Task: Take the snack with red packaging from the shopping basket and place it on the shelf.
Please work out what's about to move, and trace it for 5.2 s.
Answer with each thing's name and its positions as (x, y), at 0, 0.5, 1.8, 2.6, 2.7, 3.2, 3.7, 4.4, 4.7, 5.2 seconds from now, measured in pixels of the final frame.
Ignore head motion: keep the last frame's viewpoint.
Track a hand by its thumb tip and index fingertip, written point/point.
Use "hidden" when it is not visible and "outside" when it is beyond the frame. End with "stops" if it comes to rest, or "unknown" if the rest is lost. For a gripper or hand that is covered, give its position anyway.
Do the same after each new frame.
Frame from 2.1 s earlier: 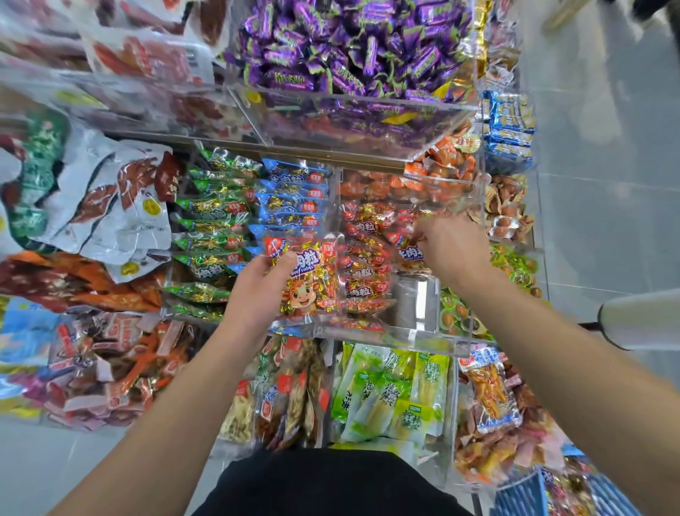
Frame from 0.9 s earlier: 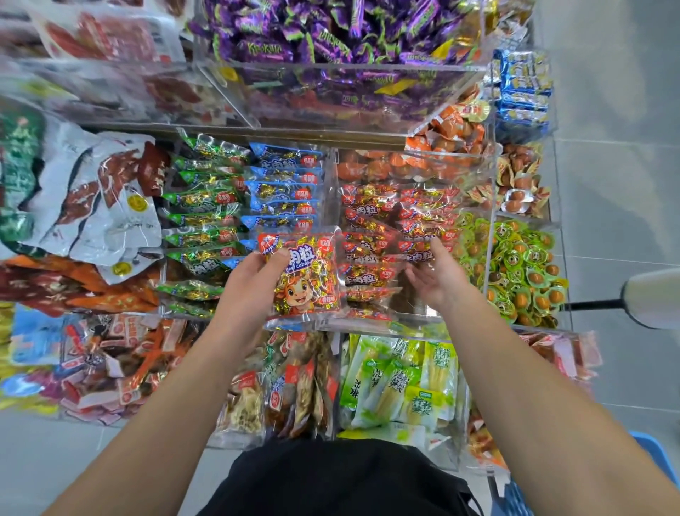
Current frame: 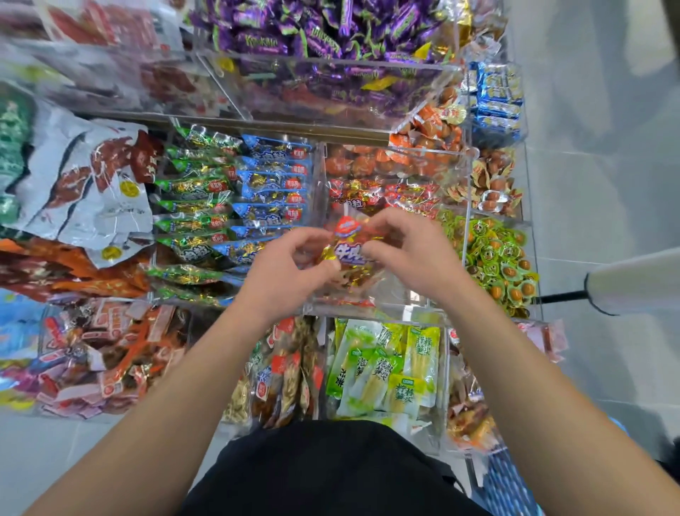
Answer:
red beef snack packet: (348, 253) (406, 235) (402, 250) (404, 255) (402, 257) (402, 257) (402, 257) hidden hidden hidden
left hand: (334, 264)/(336, 242) (301, 274)/(291, 242) (302, 274)/(292, 255) (300, 272)/(291, 246) (298, 269)/(287, 241) (324, 377)/(327, 355) outside/(332, 513) outside outside outside
right hand: (361, 247)/(364, 235) (418, 230)/(417, 218) (401, 244)/(396, 250) (406, 245)/(398, 258) (408, 247)/(406, 258) (387, 380)/(388, 376) outside outside outside outside

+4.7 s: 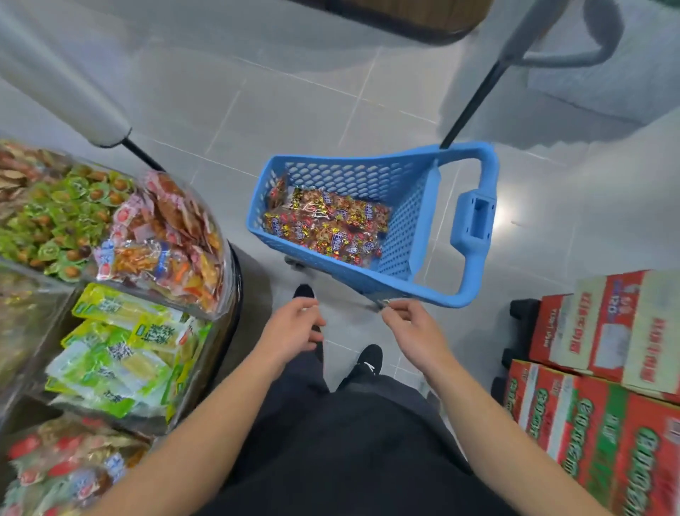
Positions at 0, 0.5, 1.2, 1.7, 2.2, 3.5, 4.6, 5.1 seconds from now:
red beef snack packet: hidden (330, 236) (330, 236) (336, 232) (313, 213) (275, 201) (206, 297) (45, 493)
red beef snack packet: hidden (366, 212) (366, 212) (366, 212) (367, 219) (280, 207) (215, 300) (67, 479)
red beef snack packet: hidden (324, 199) (324, 199) (324, 199) (324, 199) (324, 208) (290, 241) (145, 353)
left hand: (313, 308)/(319, 303) (300, 214)/(305, 216) (310, 219)/(313, 218) (335, 224)/(335, 221) (312, 206)/(308, 207) (279, 202)/(275, 198) (210, 295)/(199, 293) (38, 487)/(11, 486)
right hand: (383, 310)/(386, 307) (359, 230)/(361, 235) (343, 240)/(346, 238) (341, 214)/(340, 211) (366, 218)/(379, 226) (320, 205)/(341, 213) (296, 229)/(303, 237) (137, 345)/(139, 347)

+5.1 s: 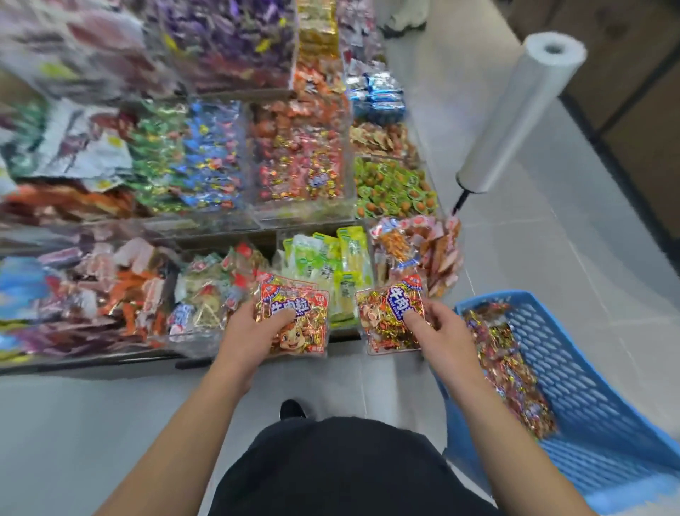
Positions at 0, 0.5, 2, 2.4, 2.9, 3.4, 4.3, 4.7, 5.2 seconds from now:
red beef snack packet: (290, 312) (216, 273) (242, 188) (245, 195) (243, 188) (246, 195) (248, 182) (251, 189) (248, 194)
red beef snack packet: (294, 316) (217, 275) (242, 179) (246, 187) (242, 179) (245, 187) (287, 155) (310, 166) (317, 184)
red beef snack packet: (392, 316) (301, 268) (318, 180) (318, 184) (319, 185) (318, 184) hidden hidden hidden
left hand: (297, 307)/(287, 289) (208, 255)/(190, 247) (243, 170)/(236, 175) (246, 188)/(239, 184) (244, 185)/(225, 164) (246, 189)/(235, 180) (247, 166)/(246, 171) (238, 172)/(243, 177) (235, 178)/(240, 180)
right hand: (405, 312)/(401, 313) (315, 265)/(319, 265) (324, 176)/(322, 176) (326, 178)/(325, 174) (327, 173)/(326, 174) (323, 172)/(331, 173) (301, 152)/(308, 143) (325, 152)/(318, 150) (332, 176)/(322, 177)

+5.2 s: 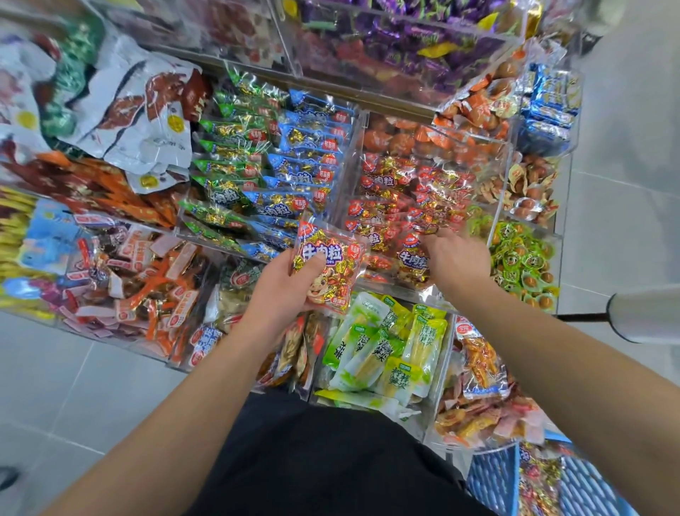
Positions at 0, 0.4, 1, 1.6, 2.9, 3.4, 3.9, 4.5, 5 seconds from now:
red beef snack packet: (327, 266) (325, 267) (328, 270) (398, 256) (417, 279) (412, 279) (413, 280) (411, 280) (415, 291)
left hand: (319, 251)/(325, 253) (314, 252)/(322, 255) (318, 259)/(322, 257) (357, 264)/(352, 243) (317, 260)/(306, 223) (315, 262)/(306, 225) (317, 259)/(306, 223) (316, 260)/(306, 225) (329, 286)/(322, 250)
right hand: (444, 254)/(429, 243) (449, 233)/(439, 231) (423, 270)/(431, 244) (410, 259)/(414, 246) (438, 283)/(419, 273) (435, 280)/(420, 280) (429, 264)/(428, 256) (413, 277)/(420, 259) (409, 294)/(423, 269)

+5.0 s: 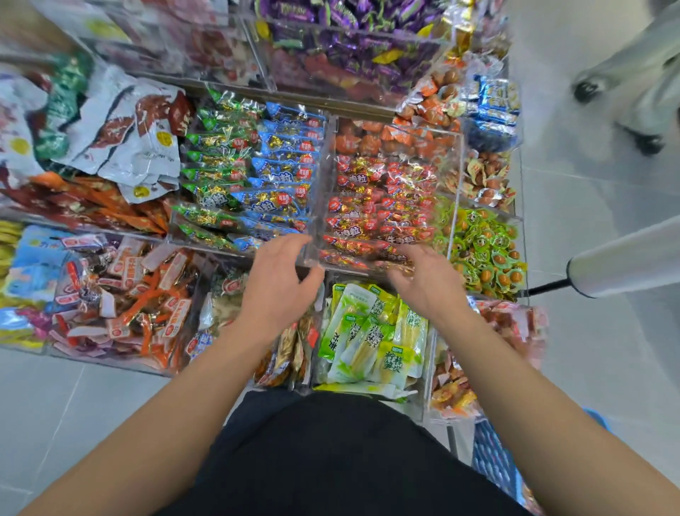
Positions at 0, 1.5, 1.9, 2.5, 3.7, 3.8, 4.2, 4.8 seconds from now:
red beef snack packet: hidden hidden outside outside (524, 460) (526, 456) (528, 460) (519, 444)
red beef snack packet: hidden hidden hidden hidden (525, 506) (525, 503) outside (550, 481)
left hand: (318, 265)/(308, 236) outside outside (566, 510)/(562, 509) (559, 479)/(563, 480) (560, 474)/(556, 461) (571, 484)/(570, 475) (551, 471)/(556, 464)
right hand: (390, 269)/(400, 248) outside outside outside outside (527, 513)/(527, 514) outside (526, 499)/(522, 505)

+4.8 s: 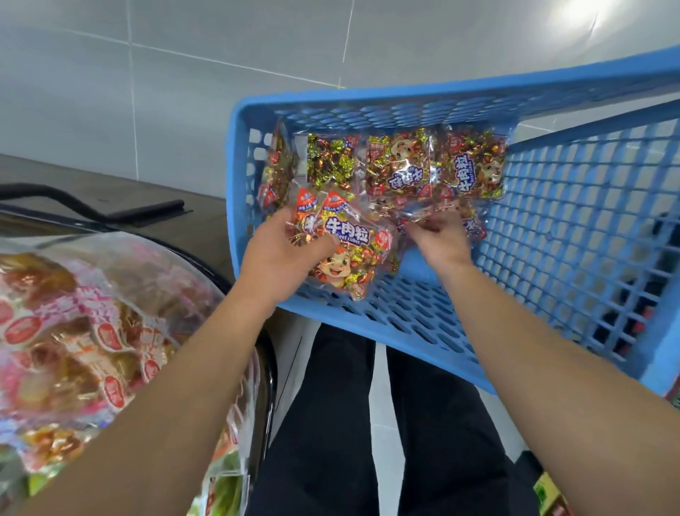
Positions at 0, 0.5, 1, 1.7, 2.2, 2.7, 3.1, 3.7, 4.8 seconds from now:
red beef snack packet: (321, 232) (325, 246) (292, 497) outside outside outside outside outside outside
red beef snack packet: (350, 246) (355, 261) outside outside outside outside outside outside outside
red beef snack packet: (427, 221) (435, 248) outside outside outside outside outside outside outside
left hand: (336, 238)/(326, 223) (338, 251)/(324, 238) outside outside outside outside outside outside outside
right hand: (405, 220)/(413, 224) (441, 237)/(462, 253) outside outside outside outside outside outside outside

